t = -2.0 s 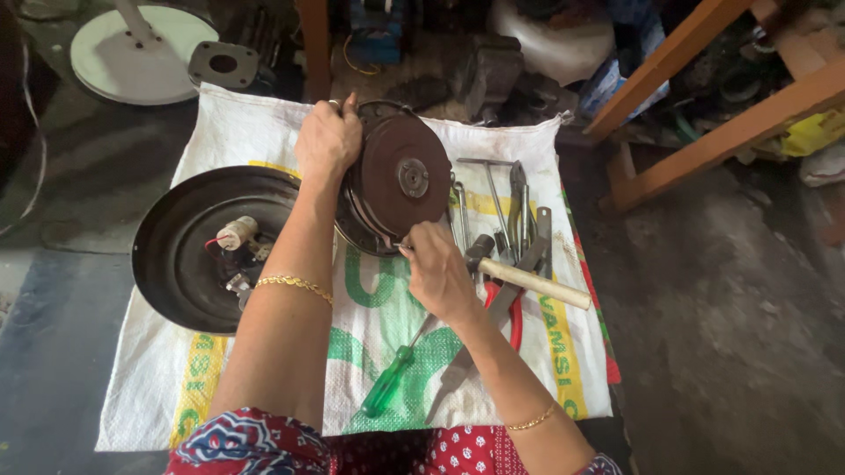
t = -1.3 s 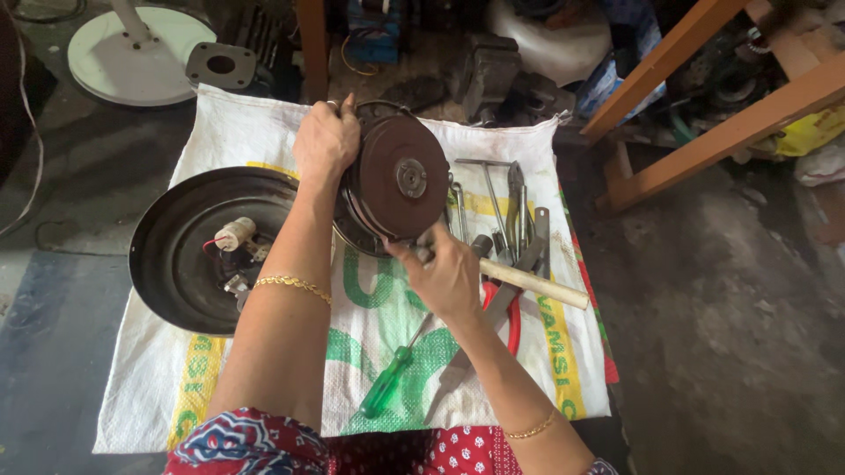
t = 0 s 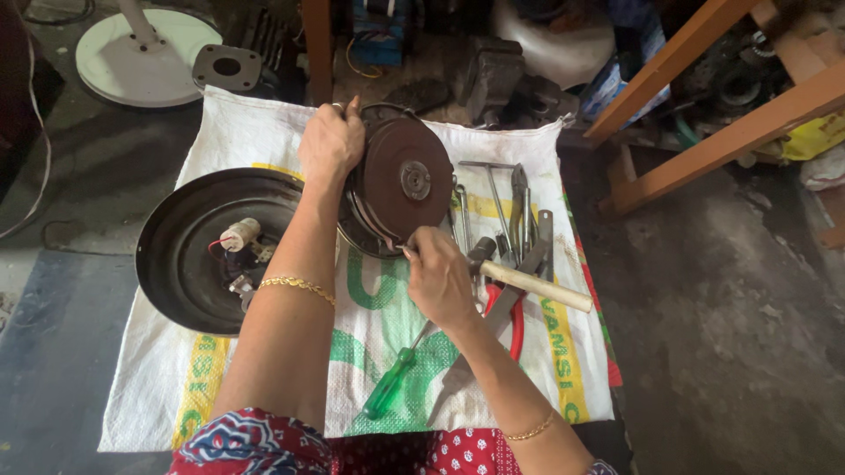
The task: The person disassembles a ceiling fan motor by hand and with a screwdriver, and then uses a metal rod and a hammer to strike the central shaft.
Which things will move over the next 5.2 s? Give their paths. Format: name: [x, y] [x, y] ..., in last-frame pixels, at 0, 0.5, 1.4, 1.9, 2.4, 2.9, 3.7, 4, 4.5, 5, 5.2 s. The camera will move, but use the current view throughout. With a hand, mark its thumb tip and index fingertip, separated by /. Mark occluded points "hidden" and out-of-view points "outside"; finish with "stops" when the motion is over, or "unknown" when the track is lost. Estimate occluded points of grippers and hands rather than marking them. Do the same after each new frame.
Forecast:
round brown ceiling fan motor: [396, 181] [395, 181] [396, 184] [394, 184] [396, 182] [424, 187] [425, 189] [426, 189] [425, 185] [423, 188] [432, 189]
small steel spanner: [413, 251] [420, 248] [432, 272] [472, 273] stops
left hand: [353, 97]/[340, 114] [355, 98]/[341, 114] [354, 100]/[339, 118] [354, 101]/[343, 117] [370, 127]/[378, 122] [438, 112]/[431, 131] [454, 131]/[439, 124] [455, 141]/[439, 124] [446, 141]/[437, 125] [453, 153]/[455, 133] [453, 160]/[452, 140]
right hand: [410, 246]/[413, 247] [412, 253]/[414, 241] [419, 272]/[419, 263] [435, 277]/[427, 256] [415, 173]/[454, 151] [449, 167]/[458, 149] [449, 172]/[461, 146] [451, 174]/[462, 152] [430, 189]/[468, 145] [388, 237]/[489, 161] [404, 234]/[504, 184]

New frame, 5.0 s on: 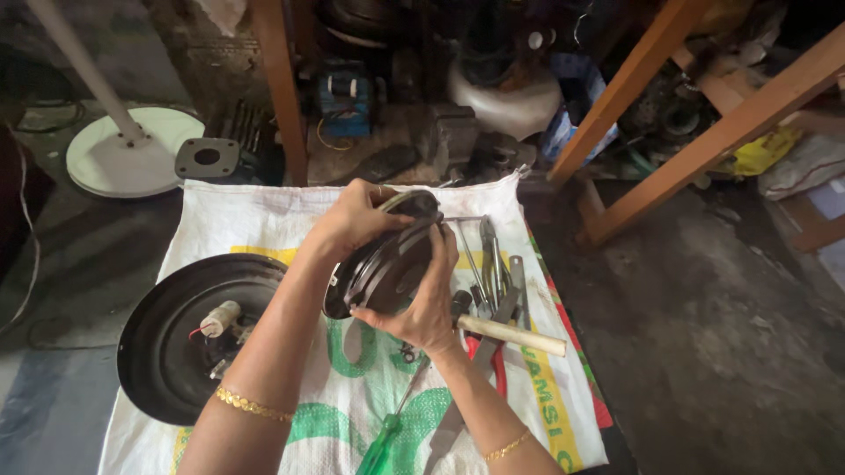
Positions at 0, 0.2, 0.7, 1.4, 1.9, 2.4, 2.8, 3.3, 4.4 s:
round brown ceiling fan motor: [383, 260] [390, 261] [388, 260] [382, 252] [374, 252] [375, 250] [379, 254] [389, 268] [397, 272]
left hand: [408, 223]/[410, 204] [408, 231]/[406, 212] [406, 228]/[396, 215] [374, 210]/[316, 196] [387, 267]/[316, 246] [388, 265]/[323, 260] [393, 269]/[319, 239] [356, 266]/[301, 251] [358, 274]/[351, 260]
right hand: [353, 312]/[437, 230] [368, 307]/[454, 248] [403, 273]/[438, 229] [397, 276]/[429, 228] [395, 275]/[427, 225] [395, 274]/[434, 222] [396, 276]/[439, 225] [430, 239]/[427, 231] [439, 255]/[437, 243]

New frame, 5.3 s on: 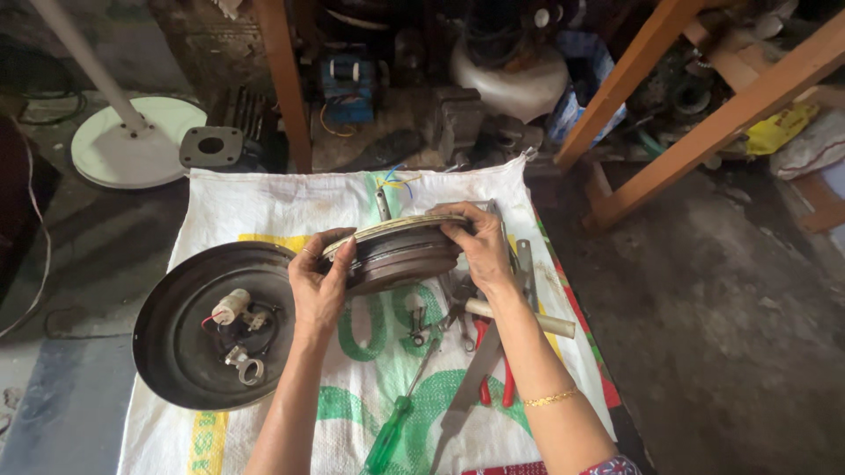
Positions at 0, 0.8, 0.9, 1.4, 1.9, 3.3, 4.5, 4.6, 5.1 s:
round brown ceiling fan motor: [396, 253] [392, 241] [389, 244] [389, 234] [390, 233] [381, 262] [389, 263] stops
left hand: [351, 243]/[352, 234] [376, 207]/[357, 188] [401, 196]/[391, 183] [395, 179]/[380, 185] [399, 180]/[377, 181] [380, 223]/[359, 212] [388, 222]/[368, 222] stops
right hand: [438, 227]/[435, 214] [420, 198]/[415, 190] [418, 197]/[413, 187] [466, 193]/[465, 196] [429, 259]/[440, 210] [439, 264]/[435, 237] [475, 272]/[481, 258] [487, 258]/[493, 246] [493, 256]/[515, 248]

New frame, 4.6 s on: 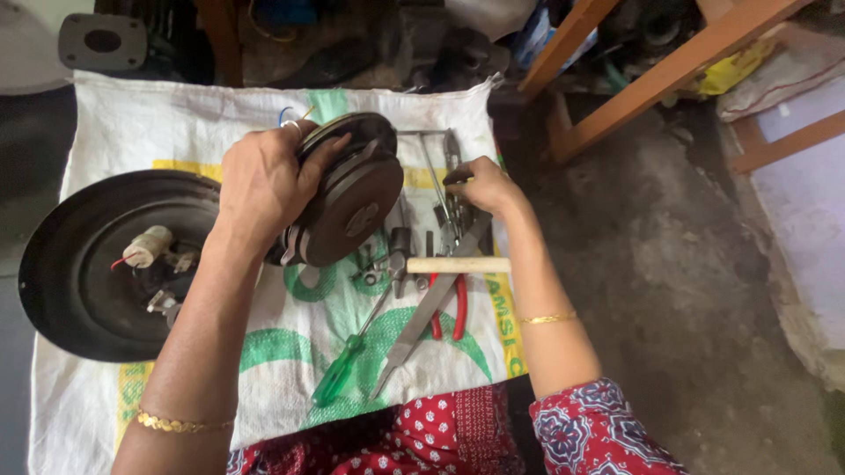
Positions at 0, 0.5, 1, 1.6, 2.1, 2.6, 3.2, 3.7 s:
round brown ceiling fan motor: [339, 191] [342, 194] [368, 197] [354, 192] stops
wooden-handled hammer: [452, 265] [452, 265] [452, 265] [452, 265] [452, 265] [452, 265] [454, 254] outside
shiny metal rod: hidden [463, 199] [467, 194] [405, 67] [401, 80] [395, 80] [387, 75] [386, 70]
left hand: [342, 142]/[315, 145] [342, 148]/[320, 143] [354, 140]/[360, 133] [345, 124]/[357, 109] [403, 128]/[373, 107] [407, 129]/[382, 126] [403, 125]/[374, 116] [400, 126]/[372, 115]
right hand: [449, 190]/[456, 177] [455, 187]/[478, 180] [459, 178]/[477, 177] [411, 24]/[413, 20] [400, 47]/[410, 37] [403, 72]/[433, 32] [445, 267]/[423, 242] outside

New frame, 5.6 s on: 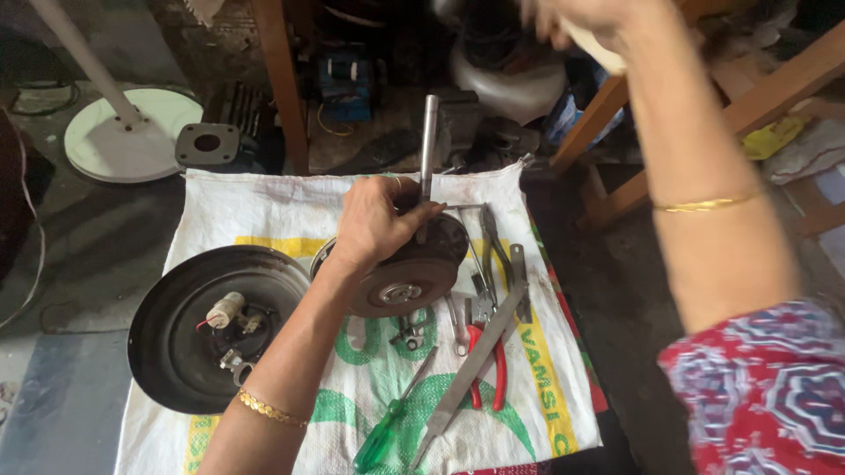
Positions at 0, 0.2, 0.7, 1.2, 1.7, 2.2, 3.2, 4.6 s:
wooden-handled hammer: [574, 29] [545, 20] [517, 52] [516, 64] [532, 50] [547, 39] [533, 60] [541, 134]
right hand: [519, 10]/[520, 20] [512, 10]/[522, 26] [493, 51]/[494, 41] [492, 64]/[494, 55] [516, 44]/[514, 41] [524, 32]/[530, 42] [506, 55]/[511, 50] [534, 146]/[548, 128]

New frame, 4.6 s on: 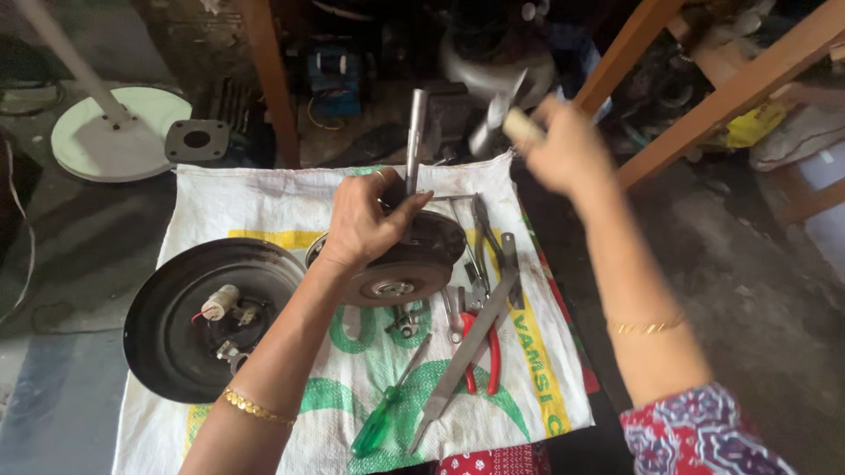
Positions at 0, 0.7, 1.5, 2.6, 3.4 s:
round brown ceiling fan motor: [391, 259] [389, 262] [382, 262] [388, 240] [397, 242]
wooden-handled hammer: [526, 131] [472, 287] hidden [456, 298] [456, 298]
shiny metal rod: [412, 160] [393, 149] [330, 223] [339, 142] [369, 145]
left hand: [428, 197]/[401, 205] [417, 177]/[398, 185] [339, 257]/[328, 251] [357, 161]/[352, 160] [389, 170]/[370, 161]
right hand: [520, 142]/[533, 124] [473, 240]/[467, 221] [394, 225]/[406, 214] [428, 198]/[427, 204] [456, 250]/[479, 223]

